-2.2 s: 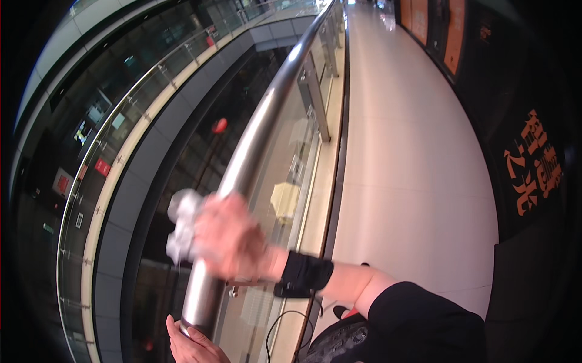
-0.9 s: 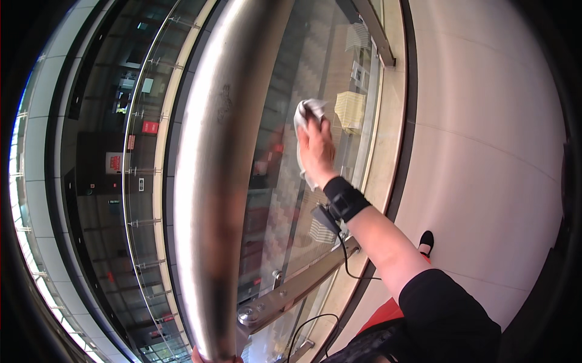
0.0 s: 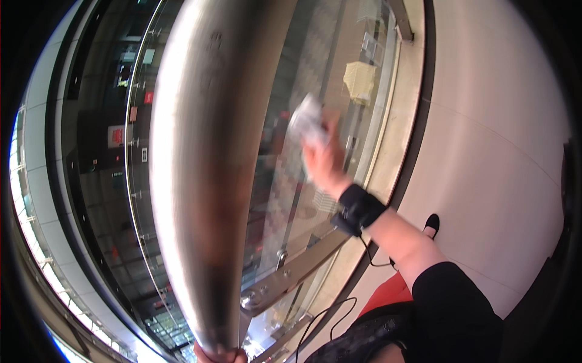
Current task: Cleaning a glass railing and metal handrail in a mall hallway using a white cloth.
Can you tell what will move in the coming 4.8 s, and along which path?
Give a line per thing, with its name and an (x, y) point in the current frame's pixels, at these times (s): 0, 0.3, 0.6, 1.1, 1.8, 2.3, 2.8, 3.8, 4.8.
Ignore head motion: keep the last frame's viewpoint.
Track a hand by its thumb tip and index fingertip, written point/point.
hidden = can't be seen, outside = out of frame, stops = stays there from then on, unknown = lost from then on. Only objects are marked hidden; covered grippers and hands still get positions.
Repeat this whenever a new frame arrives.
white cleaning cloth: (307, 123) (271, 206) (299, 135) (272, 196) (267, 254) (298, 226) (318, 207) (316, 188) (311, 237)
left hand: (237, 346)/(203, 340) (238, 346)/(201, 340) (238, 346)/(199, 332) (239, 360)/(203, 344) outside/(197, 355) (235, 361)/(197, 349) (218, 362)/(188, 356) outside/(194, 354) (217, 362)/(189, 357)
right hand: (306, 143)/(312, 119) (277, 224)/(271, 216) (286, 163)/(284, 149) (268, 221)/(259, 213) (278, 249)/(273, 247) (297, 232)/(297, 226) (307, 208)/(313, 200) (306, 192)/(313, 182) (309, 245)/(311, 242)

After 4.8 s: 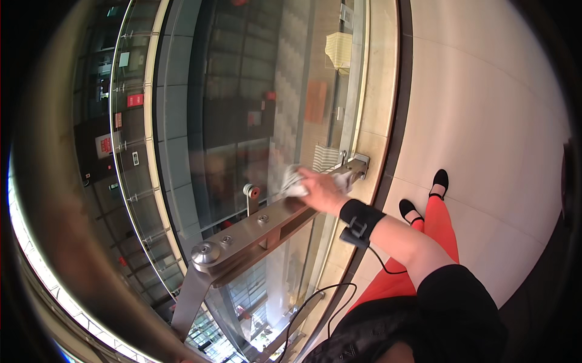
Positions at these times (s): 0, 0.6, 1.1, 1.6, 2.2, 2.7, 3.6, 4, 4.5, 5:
white cleaning cloth: (298, 182) (282, 194) (340, 163) (332, 172) (300, 135) (214, 134) (287, 58) (285, 92) (312, 132) (315, 143)
right hand: (298, 192)/(299, 188) (291, 200)/(294, 194) (336, 164)/(340, 160) (323, 169)/(331, 169) (279, 134)/(287, 121) (216, 174)/(214, 152) (262, 49)/(282, 36) (277, 102)/(284, 86) (307, 131)/(311, 121) (310, 137)/(315, 129)

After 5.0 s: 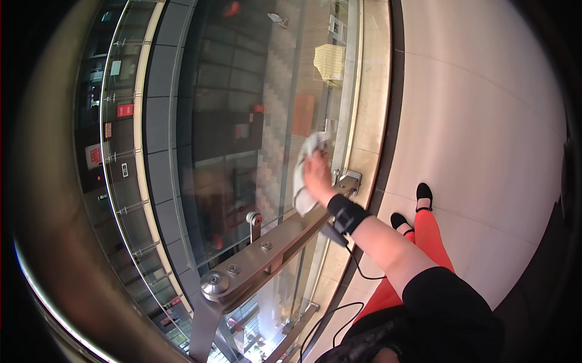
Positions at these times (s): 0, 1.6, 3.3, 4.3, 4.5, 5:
white cleaning cloth: (308, 167) (100, 255) outside outside outside outside
right hand: (304, 162)/(308, 153) (101, 264)/(104, 242) outside outside/(199, 362) outside outside/(216, 360)

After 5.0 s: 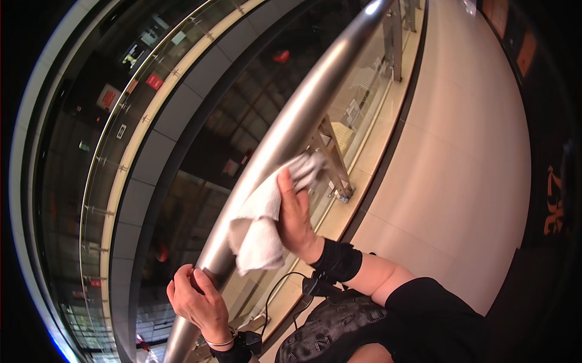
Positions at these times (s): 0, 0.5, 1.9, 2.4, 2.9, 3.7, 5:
white cleaning cloth: (266, 214) (353, 114) (327, 164) (336, 212) (314, 188) (305, 171) (279, 170)
left hand: (195, 271)/(191, 268) (211, 265)/(195, 255) (178, 252)/(170, 267) (179, 252)/(170, 265) (174, 273)/(170, 281) (209, 280)/(182, 269) (203, 282)/(178, 273)
right hand: (288, 170)/(269, 171) (339, 120)/(349, 112) (333, 163)/(332, 172) (345, 197)/(339, 200) (340, 183)/(331, 176) (298, 175)/(301, 169) (275, 179)/(280, 176)

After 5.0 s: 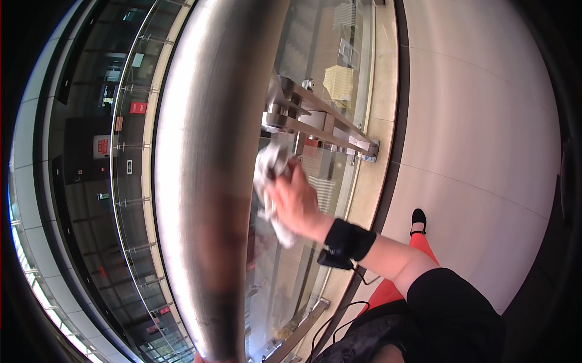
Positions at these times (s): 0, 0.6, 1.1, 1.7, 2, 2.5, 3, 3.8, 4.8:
white cleaning cloth: (272, 177) (283, 163) (317, 179) (310, 171) (321, 173) (280, 196) (259, 248) (273, 223) (275, 236)
left hand: outside/(201, 352) outside/(205, 352) outside/(202, 355) outside outside/(199, 356) outside/(206, 355) outside/(202, 354) outside outside
right hand: (271, 192)/(276, 185) (278, 187)/(285, 176) (311, 179)/(317, 173) (306, 187)/(308, 176) (310, 180)/(315, 175) (279, 217)/(279, 203) (262, 250)/(261, 246) (272, 242)/(267, 227) (275, 245)/(274, 234)

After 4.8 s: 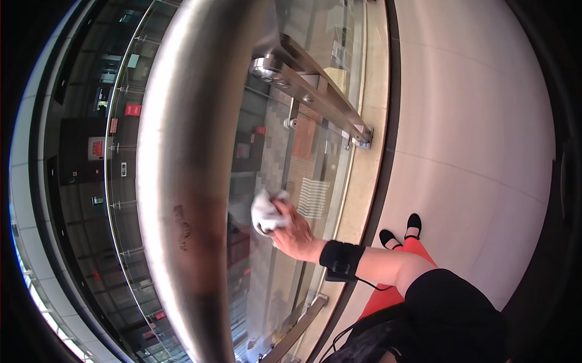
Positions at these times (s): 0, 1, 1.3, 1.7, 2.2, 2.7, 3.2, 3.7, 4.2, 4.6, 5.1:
white cleaning cloth: (268, 211) (280, 174) (317, 168) (338, 173) (329, 175) (305, 151) (274, 202) (258, 217) (261, 182) (278, 128) (258, 139)
left hand: outside outside outside (218, 347)/(180, 336) (219, 339)/(187, 332) outside/(194, 354) outside/(197, 350) (241, 358)/(198, 345) (241, 361)/(198, 348) stops
right hand: (268, 221)/(267, 209) (287, 179)/(289, 166) (309, 161)/(310, 162) (338, 157)/(338, 161) (327, 159)/(330, 162) (297, 156)/(301, 150) (270, 222)/(273, 212) (256, 236)/(252, 227) (262, 205)/(259, 193) (268, 144)/(274, 134) (246, 169)/(249, 155)

